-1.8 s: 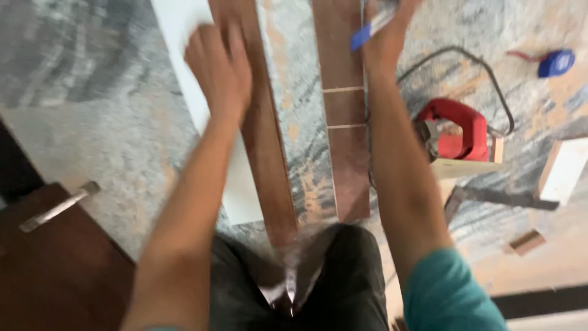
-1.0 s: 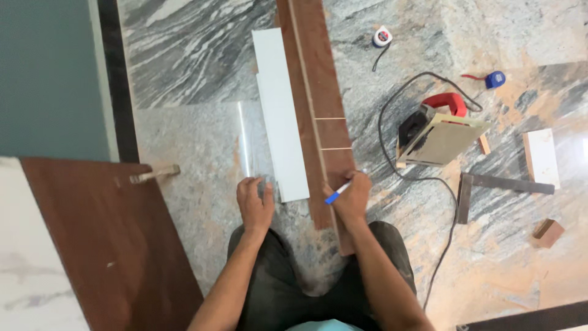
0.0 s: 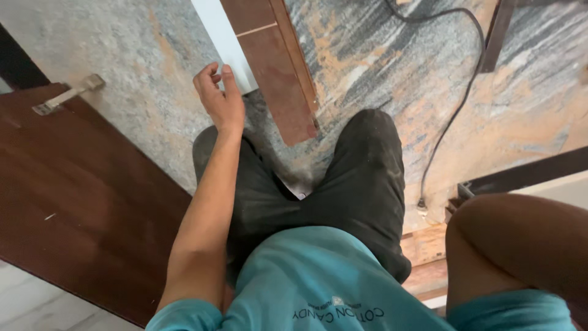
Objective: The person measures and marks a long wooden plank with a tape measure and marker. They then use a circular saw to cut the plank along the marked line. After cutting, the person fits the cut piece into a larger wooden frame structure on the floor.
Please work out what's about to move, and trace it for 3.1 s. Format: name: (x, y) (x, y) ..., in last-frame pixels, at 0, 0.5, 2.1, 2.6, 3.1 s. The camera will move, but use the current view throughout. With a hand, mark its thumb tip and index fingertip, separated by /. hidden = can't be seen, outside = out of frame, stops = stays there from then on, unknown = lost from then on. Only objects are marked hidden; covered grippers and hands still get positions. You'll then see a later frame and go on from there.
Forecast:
grooved brown plywood plank with red print: (259, 46) (259, 46) outside outside outside
left hand: (225, 71)/(216, 66) (245, 88)/(225, 90) outside unknown
right hand: (397, 114)/(415, 95) (366, 108)/(398, 78) outside (268, 169)/(339, 86) (276, 170)/(310, 122)

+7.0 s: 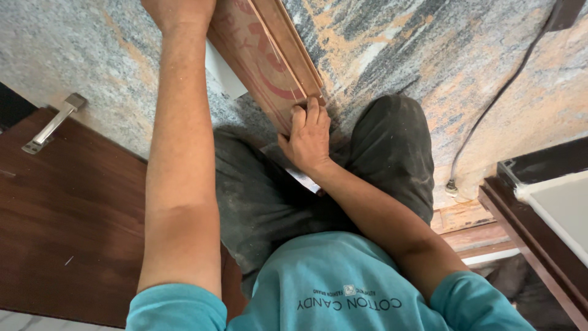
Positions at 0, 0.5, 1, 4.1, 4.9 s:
grooved brown plywood plank with red print: (253, 46) (253, 46) (242, 27) outside (228, 4)

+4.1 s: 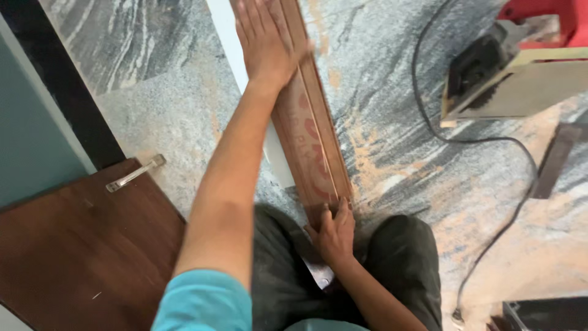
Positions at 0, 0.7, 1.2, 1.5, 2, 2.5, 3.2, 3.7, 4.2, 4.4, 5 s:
grooved brown plywood plank with red print: (290, 92) (303, 129) (313, 143) (313, 152) (317, 156) (316, 155) (315, 156) (315, 156) (315, 153) (315, 152) (314, 159)
red circular saw: (519, 64) (519, 64) (478, 176) (457, 235) (408, 239) (395, 238) (390, 225) (387, 211) (381, 192) (381, 182) (372, 150)
left hand: (309, 39)/outside (307, 146)/(286, 65) (307, 146)/(292, 67) (308, 143)/(294, 89) (305, 142)/(289, 111) (308, 139)/(291, 110) (307, 142)/(295, 107) (306, 142)/(296, 104) unknown

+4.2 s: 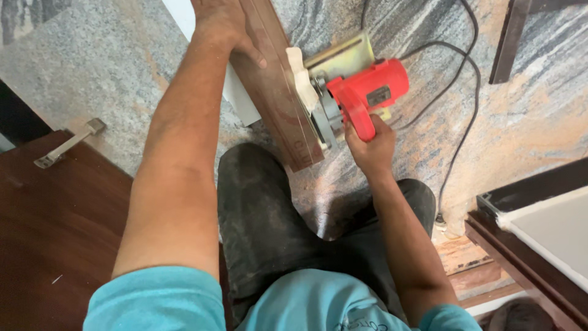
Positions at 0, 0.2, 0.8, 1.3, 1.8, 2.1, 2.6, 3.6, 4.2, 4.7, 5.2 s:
grooved brown plywood plank with red print: (272, 78) (272, 77) (272, 85) (264, 68) (266, 74) (241, 28) outside outside outside outside outside
red circular saw: (349, 92) (346, 79) (330, 38) (319, 6) (315, 1) outside outside outside outside outside outside
right hand: (348, 123)/(353, 121) (344, 110)/(351, 108) (325, 58)/(332, 57) (312, 21)/(320, 26) (309, 12)/(313, 17) (308, 6)/(313, 11) (305, 13)/(317, 17) (309, 15)/(322, 22) outside outside outside

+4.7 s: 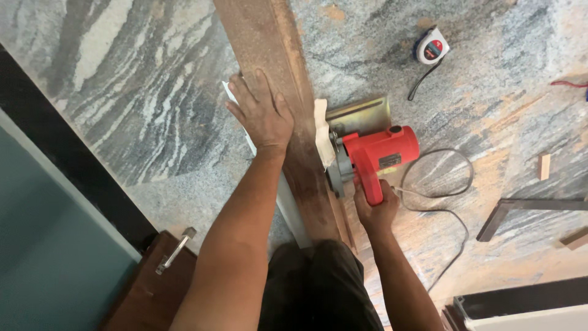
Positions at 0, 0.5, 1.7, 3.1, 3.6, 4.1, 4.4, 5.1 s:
grooved brown plywood plank with red print: (287, 110) (284, 106) (295, 101) (293, 77) (287, 93) stops
red circular saw: (366, 150) (360, 115) (337, 27) outside outside outside outside hidden
left hand: (280, 95)/(257, 71) (277, 94)/(255, 70) (280, 96)/(258, 72) (281, 93)/(259, 69) (281, 92)/(260, 70) (281, 99)/(258, 76) (287, 95)/(259, 71) (348, 214)/(300, 186)
right hand: (356, 182)/(367, 190) (352, 152)/(357, 152) (330, 58)/(335, 58) outside outside outside outside (367, 267)/(368, 262)

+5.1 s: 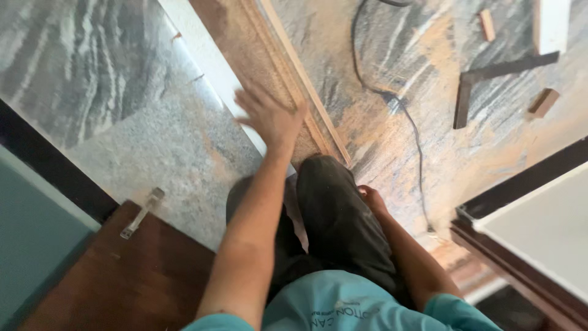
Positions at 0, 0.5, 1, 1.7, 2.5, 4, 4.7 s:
grooved brown plywood plank with red print: (253, 60) (231, 90) (230, 93) (230, 93) (230, 93) hidden hidden
brown plywood plank with white underside: (280, 69) (280, 69) (247, 28) (316, 60) (307, 109) (452, 209) outside
left hand: (307, 105)/(248, 86) (289, 159)/(239, 154) (333, 162)/(331, 153) (435, 248)/(473, 227) (415, 198)/(386, 154) outside outside
right hand: (353, 192)/(353, 190) (361, 186)/(354, 184) (396, 231)/(381, 225) (449, 232)/(449, 217) (412, 268)/(423, 258) (364, 286)/(370, 300) outside

